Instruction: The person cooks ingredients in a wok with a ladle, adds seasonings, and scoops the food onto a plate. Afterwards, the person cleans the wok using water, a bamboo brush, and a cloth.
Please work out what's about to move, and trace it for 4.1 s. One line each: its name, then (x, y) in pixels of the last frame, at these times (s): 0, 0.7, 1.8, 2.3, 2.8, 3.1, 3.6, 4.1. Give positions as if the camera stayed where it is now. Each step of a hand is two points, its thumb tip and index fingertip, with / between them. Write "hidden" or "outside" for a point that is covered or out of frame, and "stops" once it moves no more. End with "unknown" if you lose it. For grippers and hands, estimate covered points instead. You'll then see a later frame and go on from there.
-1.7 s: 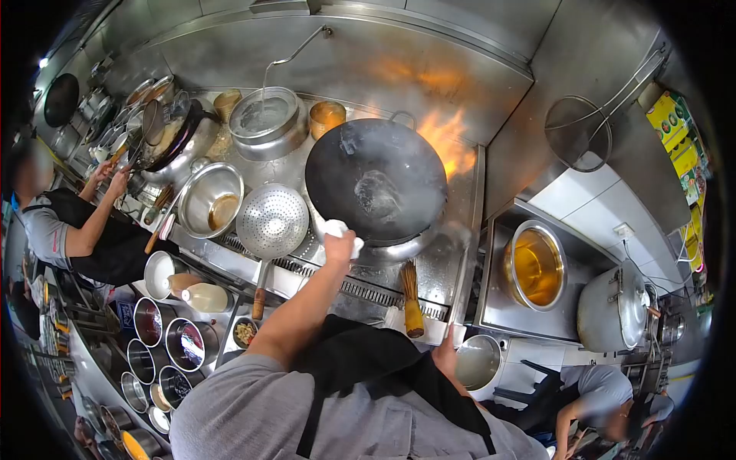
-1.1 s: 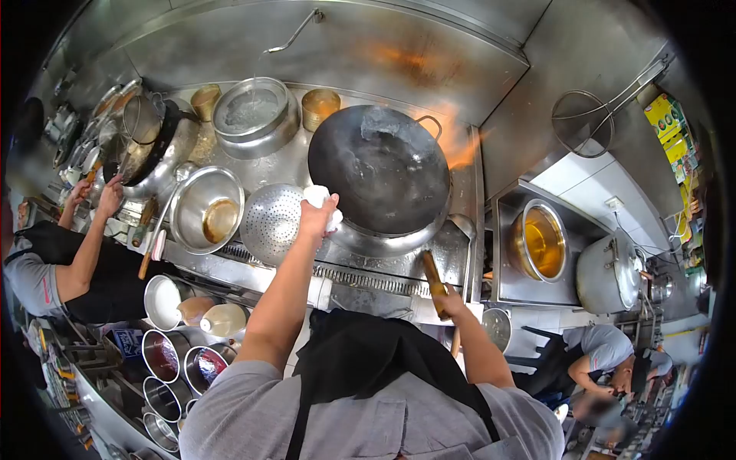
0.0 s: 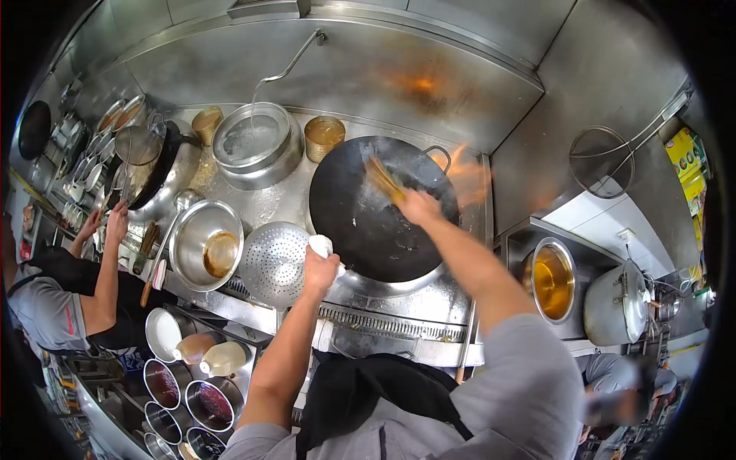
bamboo wok brush: (389, 184) (359, 209) (371, 219) (415, 253) (389, 253) (387, 181) (345, 232) (358, 230)
right hand: (398, 198)/(398, 187) (371, 233)/(375, 214) (385, 242)/(387, 220) (432, 268)/(427, 249) (403, 266)/(401, 252) (393, 208)/(400, 192) (363, 254)/(363, 232) (371, 248)/(373, 230)

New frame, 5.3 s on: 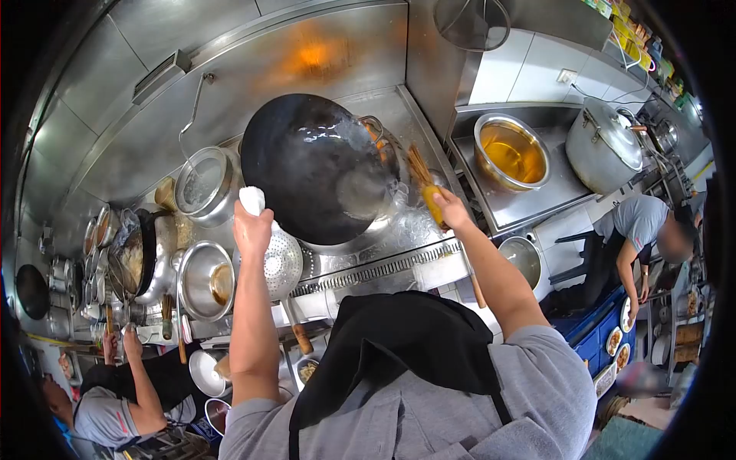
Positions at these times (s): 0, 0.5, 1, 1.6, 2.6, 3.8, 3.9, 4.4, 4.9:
black wok: (315, 169) (345, 163) (324, 173) (322, 170) (328, 170) stops
bamboo wok brush: (428, 187) (414, 189) (389, 48) (311, 201) (367, 74) (396, 96) (412, 75) (418, 256) (420, 254)
small white folded cloth: (253, 202) (305, 239) (313, 233) (327, 234) (327, 235) (308, 274) (311, 288) (318, 299) (318, 306)
left hand: (265, 211)/(250, 205) (318, 242)/(294, 218) (323, 224)/(316, 225) (326, 224)/(329, 228) (330, 225)/(330, 228) (310, 277)/(300, 267) (316, 295)/(305, 283) (326, 306)/(300, 291) (378, 364)/(368, 362)
right hand: (435, 195)/(434, 189) (421, 183)/(416, 188) (376, 65)/(389, 50) (315, 207)/(310, 190) (363, 90)/(374, 78) (389, 107)/(400, 94) (401, 86)/(413, 83) (430, 256)/(427, 264) (434, 306)/(435, 300)

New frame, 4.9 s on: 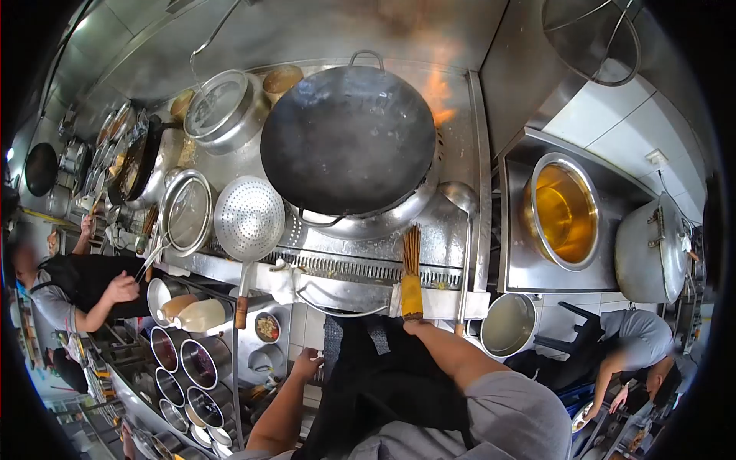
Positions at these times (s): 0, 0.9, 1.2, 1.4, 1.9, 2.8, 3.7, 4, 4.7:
long steel ladle with wooden handle: (466, 251) (466, 251) (466, 251) (466, 251) hidden hidden (496, 261) (564, 263) (478, 234)
large white towel: hidden (351, 309) (357, 324) (346, 309) (349, 301) stops
left hand: (322, 360)/(314, 351) (338, 390)/(330, 382) (327, 365)/(337, 368) (321, 361)/(324, 355) outside outside (335, 423)/(342, 413) (321, 313)/(325, 300) (328, 230)/(325, 227)
right hand: (405, 326)/(410, 318) (374, 368)/(380, 356) (322, 366)/(310, 364) (318, 369)/(306, 375) (360, 363)/(358, 358) (390, 384)/(394, 375) (481, 379)/(486, 363) (543, 366)/(554, 341) (450, 371)/(480, 327)

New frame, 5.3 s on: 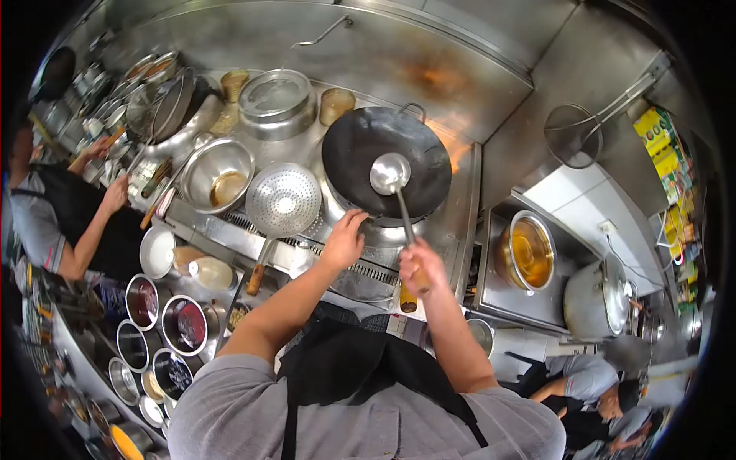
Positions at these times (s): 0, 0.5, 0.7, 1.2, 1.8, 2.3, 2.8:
long steel ladle with wooden handle: (404, 215) (423, 215) (452, 250) (176, 385) (113, 434) (113, 435) (107, 433)
left hand: (362, 232)/(368, 214) (291, 336)/(282, 314) (257, 369)/(240, 354) (185, 446)/(169, 438) outside outside outside
right hand: (411, 246)/(412, 231) (427, 263)/(432, 234) (460, 291)/(462, 262) (262, 435)/(239, 406) (131, 447)/(113, 431) (129, 449)/(118, 434) (124, 447)/(113, 431)

